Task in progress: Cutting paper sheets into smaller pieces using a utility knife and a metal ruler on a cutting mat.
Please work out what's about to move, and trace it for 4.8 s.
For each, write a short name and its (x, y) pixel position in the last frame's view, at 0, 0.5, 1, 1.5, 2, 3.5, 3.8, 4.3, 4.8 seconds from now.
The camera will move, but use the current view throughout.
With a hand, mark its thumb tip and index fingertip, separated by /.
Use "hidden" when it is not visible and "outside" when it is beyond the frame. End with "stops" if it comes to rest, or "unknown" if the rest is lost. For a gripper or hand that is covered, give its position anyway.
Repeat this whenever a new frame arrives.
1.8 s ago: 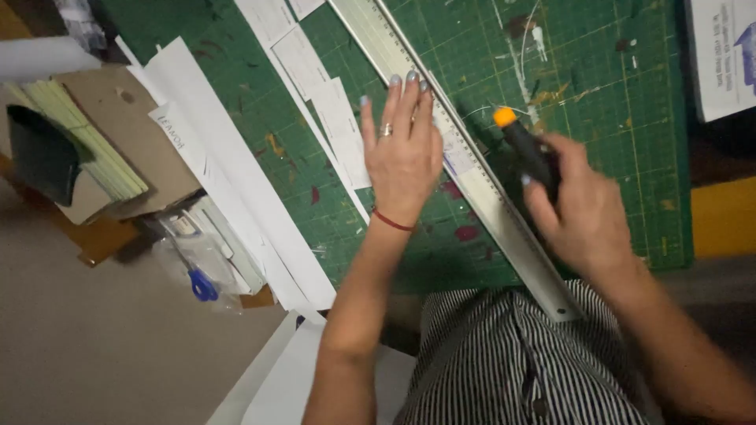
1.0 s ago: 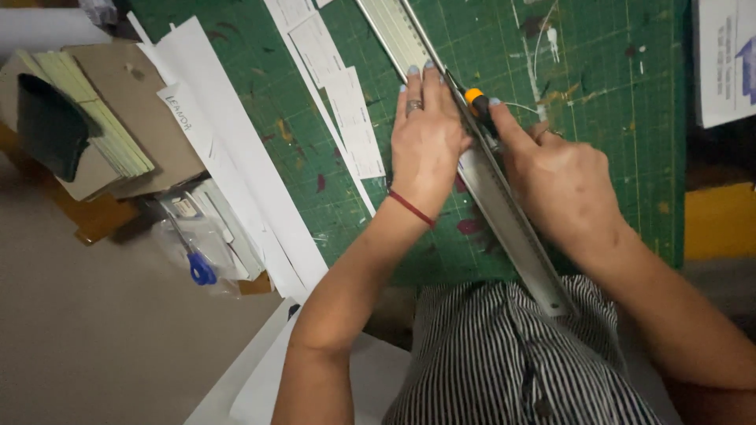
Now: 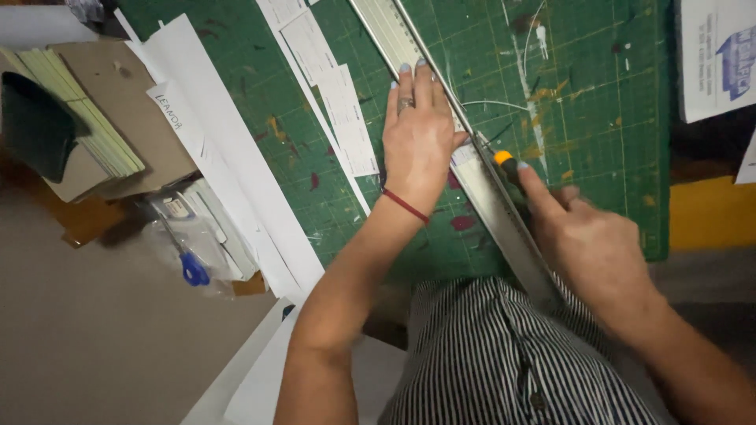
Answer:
black and orange utility knife: (513, 172) (506, 162) (484, 161) (525, 169) (525, 188) (481, 258) (476, 275) (481, 289) (482, 290)
long metal ruler: (446, 125) (436, 129) (443, 104) (483, 98) (493, 116) (383, 142) (382, 141) (388, 142) (389, 141)
white printed paper card: (348, 120) (348, 120) (354, 119) (359, 118) (384, 119) (398, 111) stops
left hand: (466, 139)/(431, 78) (461, 177)/(446, 157) (348, 145)/(323, 110) (368, 155)/(338, 109) (401, 154)/(362, 114) (343, 109)/(312, 80) (345, 112)/(311, 83) (355, 111)/(317, 82) (358, 113)/(321, 80)
right hand: (542, 215)/(524, 171) (521, 197)/(526, 159) (507, 167)/(511, 168) (519, 194)/(535, 167) (515, 209)/(531, 177) (486, 279)/(496, 259) (483, 294)/(490, 270) (487, 302)/(492, 282) (485, 307)/(492, 283)

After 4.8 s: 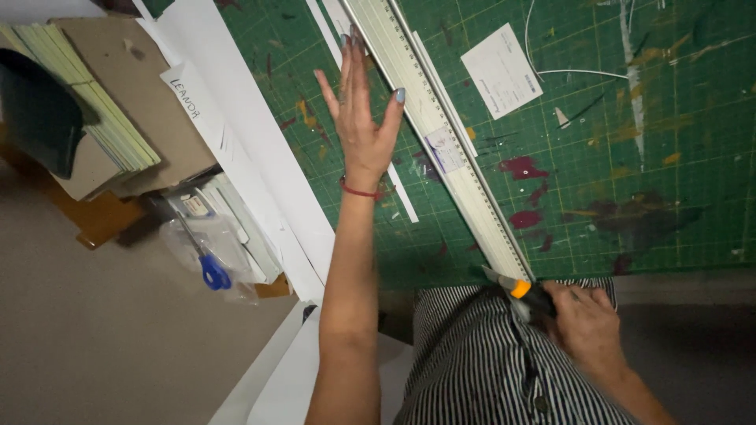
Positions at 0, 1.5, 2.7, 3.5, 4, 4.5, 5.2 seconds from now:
left hand: (400, 90)/(359, 49) (400, 88)/(382, 46) (399, 88)/(389, 48) stops
right hand: (537, 315)/(547, 289) (542, 314)/(540, 280) (544, 311)/(537, 280) (548, 314)/(538, 280) stops

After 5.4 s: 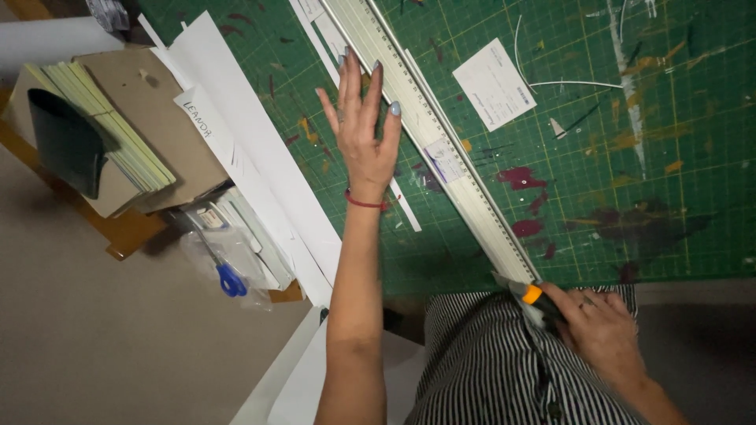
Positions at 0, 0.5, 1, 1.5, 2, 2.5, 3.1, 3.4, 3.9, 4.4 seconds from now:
black and orange utility knife: (543, 302) (543, 303) (543, 302) (553, 299) (451, 109) (535, 298) (531, 303) stops
left hand: (392, 106)/(379, 71) (393, 105)/(380, 70) (396, 107)/(382, 70) (421, 110)/(388, 65) (438, 139)/(400, 73) (443, 137)/(396, 69) stops
right hand: (565, 324)/(544, 287) (558, 325)/(545, 286) (558, 321)/(544, 286) (568, 313)/(559, 278) (469, 154)/(467, 103) (549, 330)/(551, 295) (554, 337)/(547, 302) stops

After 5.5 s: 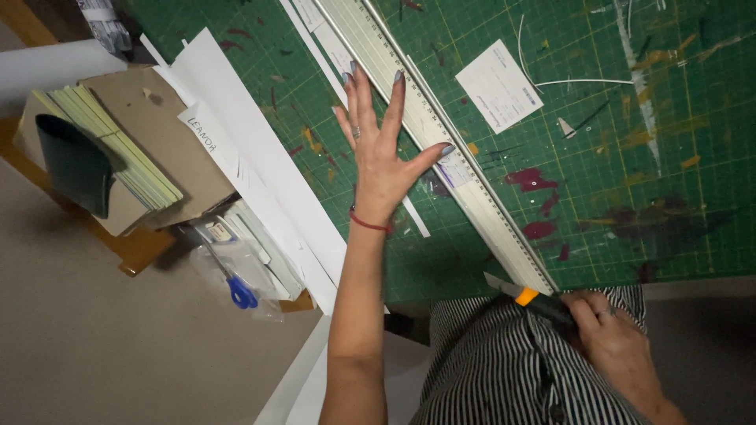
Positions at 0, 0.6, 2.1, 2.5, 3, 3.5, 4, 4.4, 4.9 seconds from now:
black and orange utility knife: (545, 306) (552, 297) (462, 133) (473, 152) (487, 174) (497, 183) (503, 192) (504, 200) (510, 213)
right hand: (575, 334)/(565, 305) (576, 322)/(575, 292) (500, 175)/(471, 122) (507, 193)/(482, 140) (519, 215)/(497, 162) (529, 226)/(504, 172) (531, 239)/(509, 182) (544, 243)/(512, 192) (549, 251)/(517, 204)

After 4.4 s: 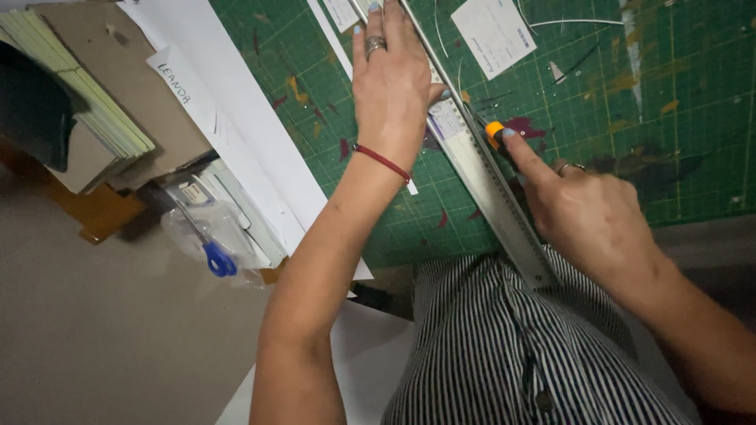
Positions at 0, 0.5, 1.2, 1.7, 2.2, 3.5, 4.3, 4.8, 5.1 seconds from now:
black and orange utility knife: (503, 144) (509, 157) (571, 251) (578, 200) (515, 125) (516, 88) (499, 70) (515, 77) (560, 75)
left hand: (445, 91)/(397, 11) (444, 87)/(398, 12) (441, 86)/(401, 19) (420, 71)/(403, 27) (432, 74)/(438, 35) (421, 20)/(419, 12) outside (427, 4)/outside outside
right hand: (541, 186)/(512, 135) (546, 194)/(516, 147) (570, 277)/(588, 253) (573, 226)/(600, 195) (523, 146)/(528, 99) (525, 112)/(529, 63) (509, 99)/(510, 50) (533, 106)/(537, 56) (577, 117)/(587, 58)

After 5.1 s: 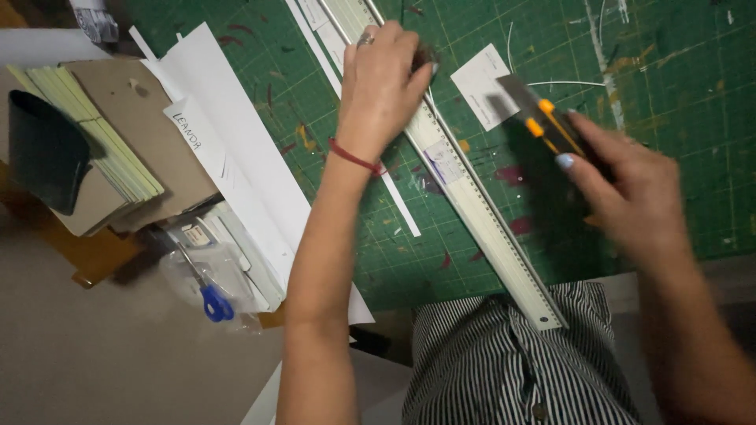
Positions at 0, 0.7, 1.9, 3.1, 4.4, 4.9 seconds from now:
black and orange utility knife: (553, 130) (618, 150) (638, 119) outside outside (668, 193)
thin white paper trimmings: (555, 83) (555, 83) (546, 62) (658, 84) (676, 116) (675, 116)
left hand: (432, 63)/(418, 64) (433, 99)/(416, 115) (508, 107)/(509, 99) (641, 106)/(675, 38) (672, 125)/(684, 113) (655, 146)/(681, 71)
right hand: (572, 166)/(576, 115) (624, 178)/(640, 127) (638, 150)/(666, 106) (754, 155)/outside outside (666, 223)/(690, 183)

